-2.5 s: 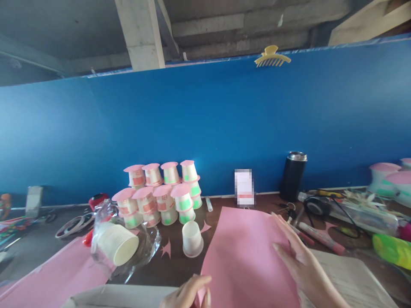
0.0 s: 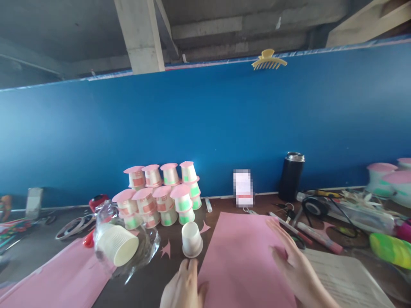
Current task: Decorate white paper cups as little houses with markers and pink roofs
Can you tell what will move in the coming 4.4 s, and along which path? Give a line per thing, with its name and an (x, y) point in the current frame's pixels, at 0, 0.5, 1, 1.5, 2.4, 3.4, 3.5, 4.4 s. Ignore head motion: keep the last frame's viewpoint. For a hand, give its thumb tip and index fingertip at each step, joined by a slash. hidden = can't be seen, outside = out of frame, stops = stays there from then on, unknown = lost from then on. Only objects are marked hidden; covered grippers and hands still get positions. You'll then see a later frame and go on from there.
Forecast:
white paper cup: (191, 240) (191, 240) (190, 239) (192, 238) (196, 243) (199, 246) (198, 245) (201, 249)
white marker with pink tip: (290, 228) (290, 228) (290, 228) (290, 228) (290, 228) hidden hidden (301, 202)
pink marker cap: (306, 239) (306, 239) (306, 239) (306, 239) hidden hidden hidden (303, 226)
left hand: (196, 281)/(198, 263) (197, 290)/(199, 285) (190, 250)/(185, 237) (194, 248)/(184, 228) (197, 249)/(186, 227) (201, 255)/(191, 232) (199, 254)/(190, 231) (204, 258)/(194, 236)
right hand: (272, 243)/(267, 222) (274, 248)/(269, 226) (269, 252)/(270, 228) (268, 253)/(267, 231) (292, 234)/(289, 222) unknown

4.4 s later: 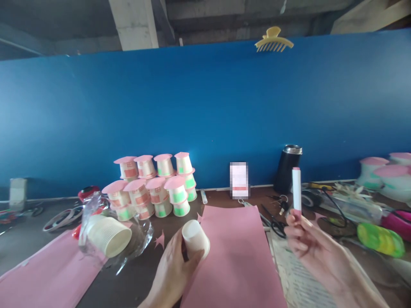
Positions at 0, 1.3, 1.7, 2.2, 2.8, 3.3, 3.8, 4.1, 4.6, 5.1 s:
white paper cup: (195, 240) (190, 233) (206, 248) (216, 266) (222, 280) (224, 284) (225, 288) (225, 289) stops
white marker with pink tip: (297, 193) (267, 232) (268, 231) (270, 231) (272, 231) (271, 232) (271, 233) (270, 232) (270, 233) (278, 223)
pink marker cap: (297, 217) (287, 247) (287, 246) (289, 245) (292, 244) (291, 245) (290, 245) (290, 245) (290, 246) (299, 240)
left hand: (198, 248)/(188, 227) (193, 241)/(182, 224) (206, 264)/(199, 229) (217, 285)/(213, 243) (219, 307)/(218, 249) outside/(221, 253) outside/(223, 255) outside/(223, 255) outside/(225, 256) outside/(225, 257)
right hand: (298, 221)/(290, 211) (266, 239)/(279, 255) (267, 238)/(279, 252) (269, 236)/(278, 248) (275, 236)/(282, 248) (275, 237)/(280, 248) (276, 239)/(280, 248) (275, 239)/(278, 246) (274, 238)/(276, 245) (279, 231)/(279, 236)

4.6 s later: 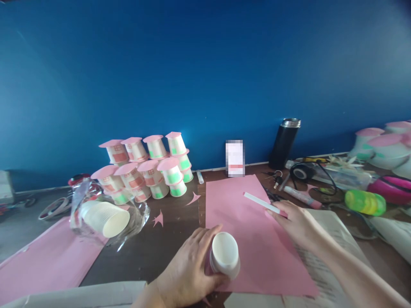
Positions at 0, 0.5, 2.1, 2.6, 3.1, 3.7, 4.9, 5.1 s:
white paper cup: (224, 256) (224, 256) (228, 253) (228, 253) (228, 253) (228, 253) (228, 263) (229, 264)
white marker with pink tip: (265, 204) (273, 195) hidden hidden (320, 215) (290, 223) (252, 282) (255, 268)
pink marker cap: (283, 214) (292, 209) hidden hidden (213, 248) (200, 223) stops
right hand: (268, 209)/(270, 215) (273, 202)/(273, 206) unknown

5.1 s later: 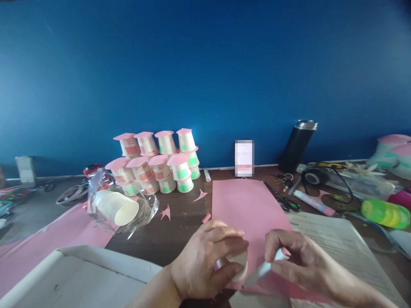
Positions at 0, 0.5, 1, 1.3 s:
white marker with pink tip: (264, 269) (278, 240) (263, 245) (264, 245)
left hand: (241, 267)/(251, 247) (240, 265)/(251, 248) (251, 282)/(252, 245) (241, 260)/(252, 245)
right hand: (266, 261)/(272, 268) (299, 213)/(293, 229) (280, 228)/(277, 241) (279, 234)/(274, 237)

